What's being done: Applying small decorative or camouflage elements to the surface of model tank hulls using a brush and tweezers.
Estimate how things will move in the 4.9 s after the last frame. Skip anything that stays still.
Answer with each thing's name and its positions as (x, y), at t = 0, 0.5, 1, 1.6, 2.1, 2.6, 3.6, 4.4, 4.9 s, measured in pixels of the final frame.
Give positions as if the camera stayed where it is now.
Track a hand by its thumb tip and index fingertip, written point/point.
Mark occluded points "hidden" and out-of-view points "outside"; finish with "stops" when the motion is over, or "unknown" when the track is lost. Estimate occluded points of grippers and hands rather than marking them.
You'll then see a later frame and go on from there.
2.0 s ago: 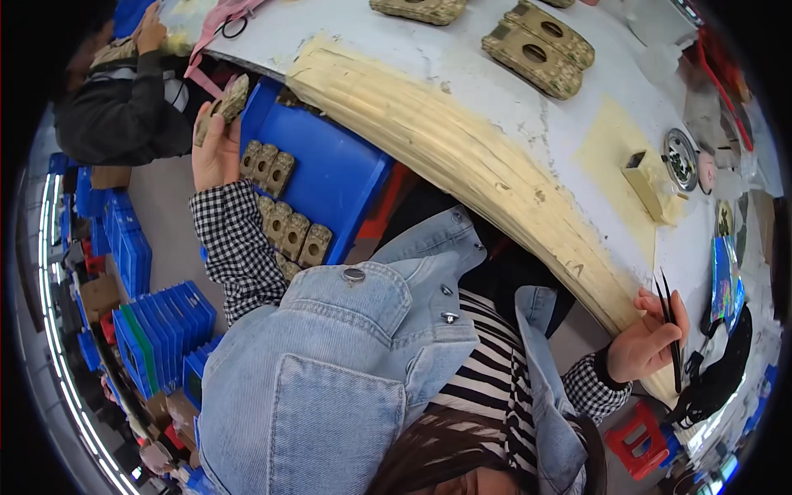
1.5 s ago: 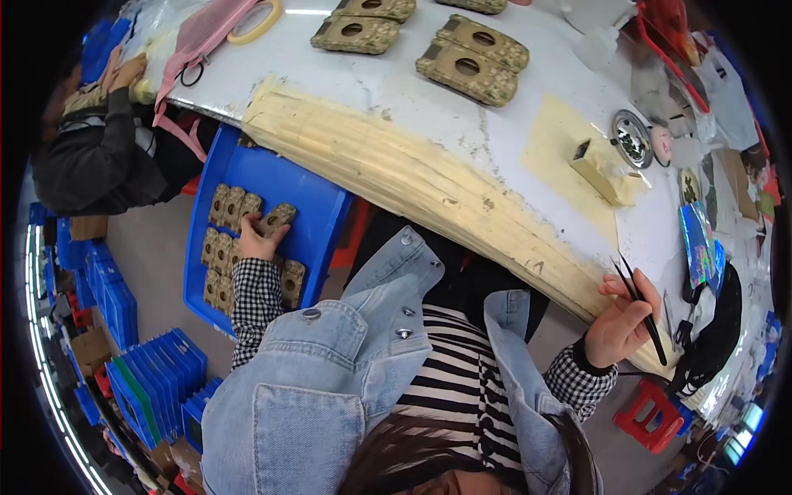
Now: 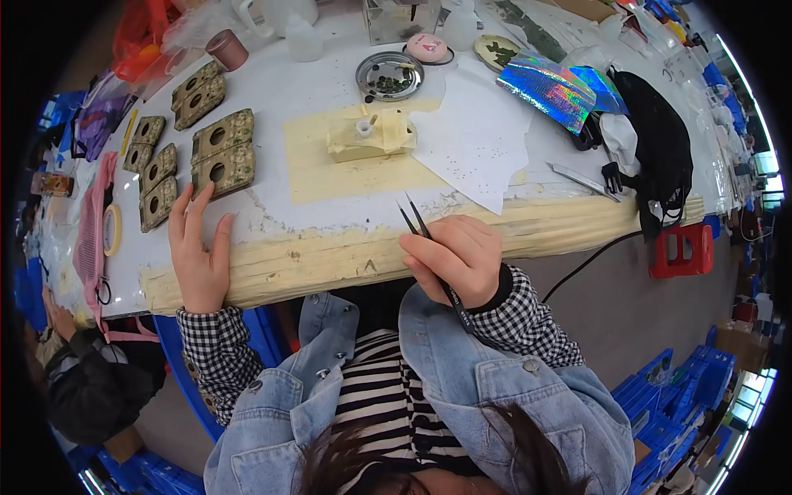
camouflage model tank hull: (223, 172) (225, 175) (220, 193) (228, 198) (247, 248) (186, 228) (209, 200) (217, 222) (277, 174)
black tweezers: (433, 257) (437, 264) (528, 224) (559, 218) (545, 230) (561, 219) (569, 219) (541, 214) (443, 144)
left hand: (224, 218)/(211, 186) (225, 214)/(216, 182) (227, 216)/(203, 188) (233, 223)/(205, 190) (244, 293)/(214, 209) (157, 243)/(188, 179) (188, 209)/(226, 159) (172, 222)/(240, 158) (231, 176)/(283, 134)
right hand: (408, 252)/(413, 240) (404, 273)/(409, 242) (494, 251)/(490, 206) (546, 213)/(537, 187) (514, 216)/(524, 207) (538, 213)/(541, 207) (548, 259)/(539, 226) (512, 215)/(512, 203) (411, 124)/(408, 99)

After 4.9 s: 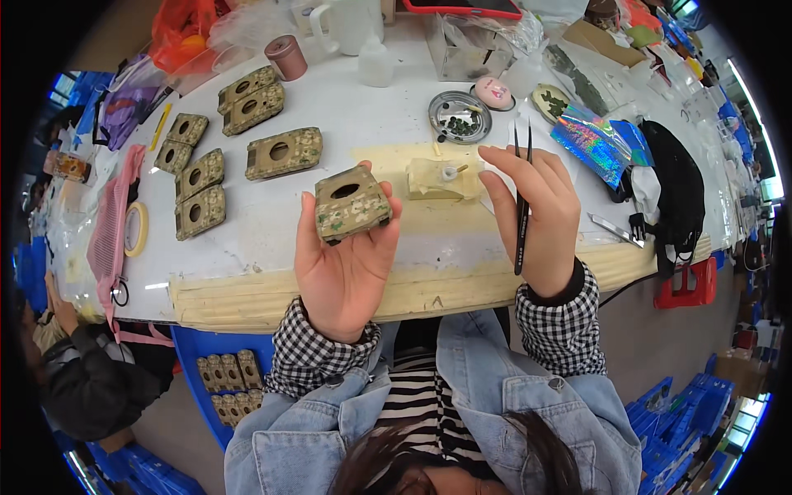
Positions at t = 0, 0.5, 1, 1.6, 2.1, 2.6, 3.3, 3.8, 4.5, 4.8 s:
camouflage model tank hull: (351, 203) (359, 211) (388, 238) (385, 238) (383, 237) (382, 239) (433, 288) (509, 288) stops
black tweezers: (522, 200) (506, 194) (510, 246) (489, 249) (493, 241) (499, 194) (605, 226) (597, 207) stops
thin yellow-handled glue applicator: (459, 170) (462, 164) (455, 239) (433, 240) (439, 233) (457, 171) stops
left hand: (303, 198)/(365, 164) (301, 210)/(373, 175) (341, 233)/(369, 193) (341, 233)/(370, 192) (339, 233)/(368, 193) (332, 235)/(362, 194) (398, 303)/(443, 216) (506, 299)/(518, 238) (498, 303)/(512, 240) (498, 302)/(512, 241)
right hand: (493, 176)/(497, 155) (472, 171)/(479, 161) (464, 236)/(463, 218) (443, 236)/(443, 224) (457, 222)/(452, 213) (468, 164)/(479, 158) (582, 216)/(576, 204) (581, 199)/(561, 202) stops

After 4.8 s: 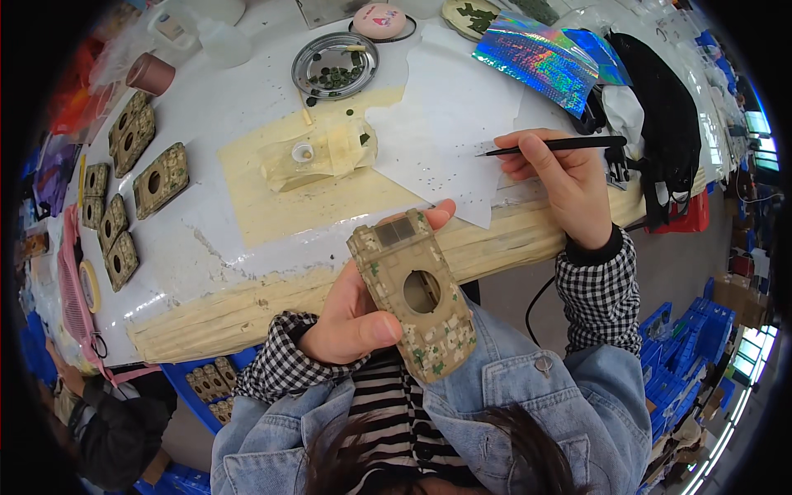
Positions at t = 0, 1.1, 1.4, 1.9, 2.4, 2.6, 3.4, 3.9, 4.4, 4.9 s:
camouflage model tank hull: (413, 295) (416, 291) (404, 282) (371, 263) (358, 271) (356, 272) stops
black tweezers: (554, 145) (561, 141) (576, 153) (511, 322) (494, 339) (492, 340) (492, 338) (489, 339) (487, 335) (486, 330)
left hand: (387, 333)/(432, 212) (387, 317)/(433, 208) (357, 280)/(427, 197) (304, 249)/(382, 211) (299, 260)/(368, 220) (296, 261)/(365, 220) unknown
right hand: (527, 138)/(503, 143) (538, 130)/(509, 137) (566, 140)/(523, 142) (461, 319)/(419, 298) (427, 332)/(401, 310) (425, 332)/(398, 311) (423, 329)/(397, 308) (423, 329)/(396, 306) (421, 324)/(391, 303) (423, 319)/(393, 298)

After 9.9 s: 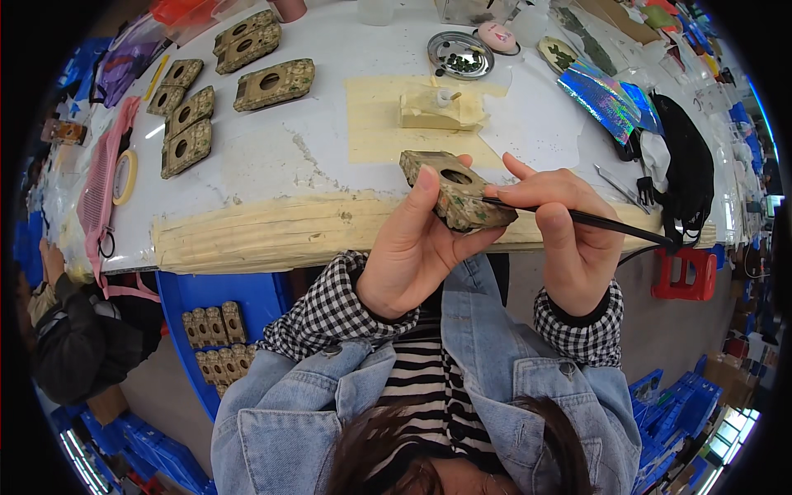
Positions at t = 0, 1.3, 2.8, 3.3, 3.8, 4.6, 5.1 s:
camouflage model tank hull: (457, 191) (434, 191) hidden (434, 188) (437, 219) (501, 210) (499, 209)
black tweezers: hidden (516, 131) (522, 177) (562, 143) (529, 131) (601, 182) (595, 172)
thin yellow-handled glue applicator: (454, 95) (457, 97) (461, 162) (497, 102) (456, 95) stops
left hand: (414, 165)/(470, 157) (378, 164)/(463, 162) unknown

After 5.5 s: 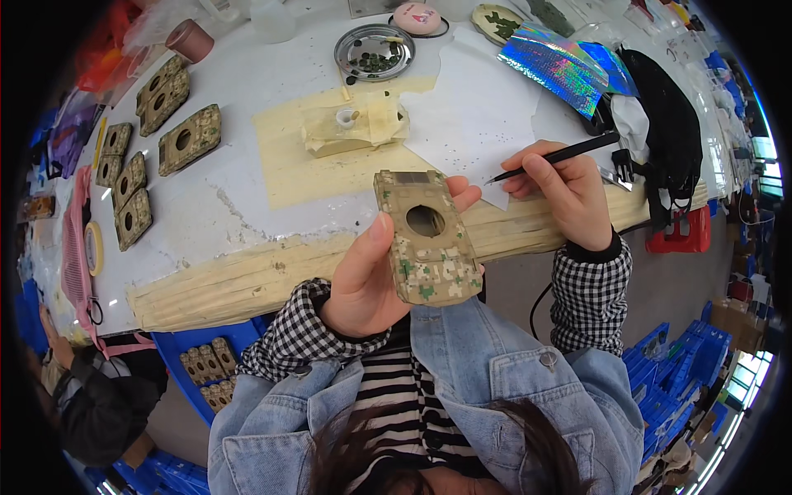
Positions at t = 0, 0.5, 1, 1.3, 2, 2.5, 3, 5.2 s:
camouflage model tank hull: (427, 236) (427, 236) (426, 236) (422, 231) (411, 220) (406, 226) hidden (403, 229)
black tweezers: (554, 157) (556, 157) (558, 156) (565, 152) (547, 253) (527, 256) (528, 262) (524, 266)

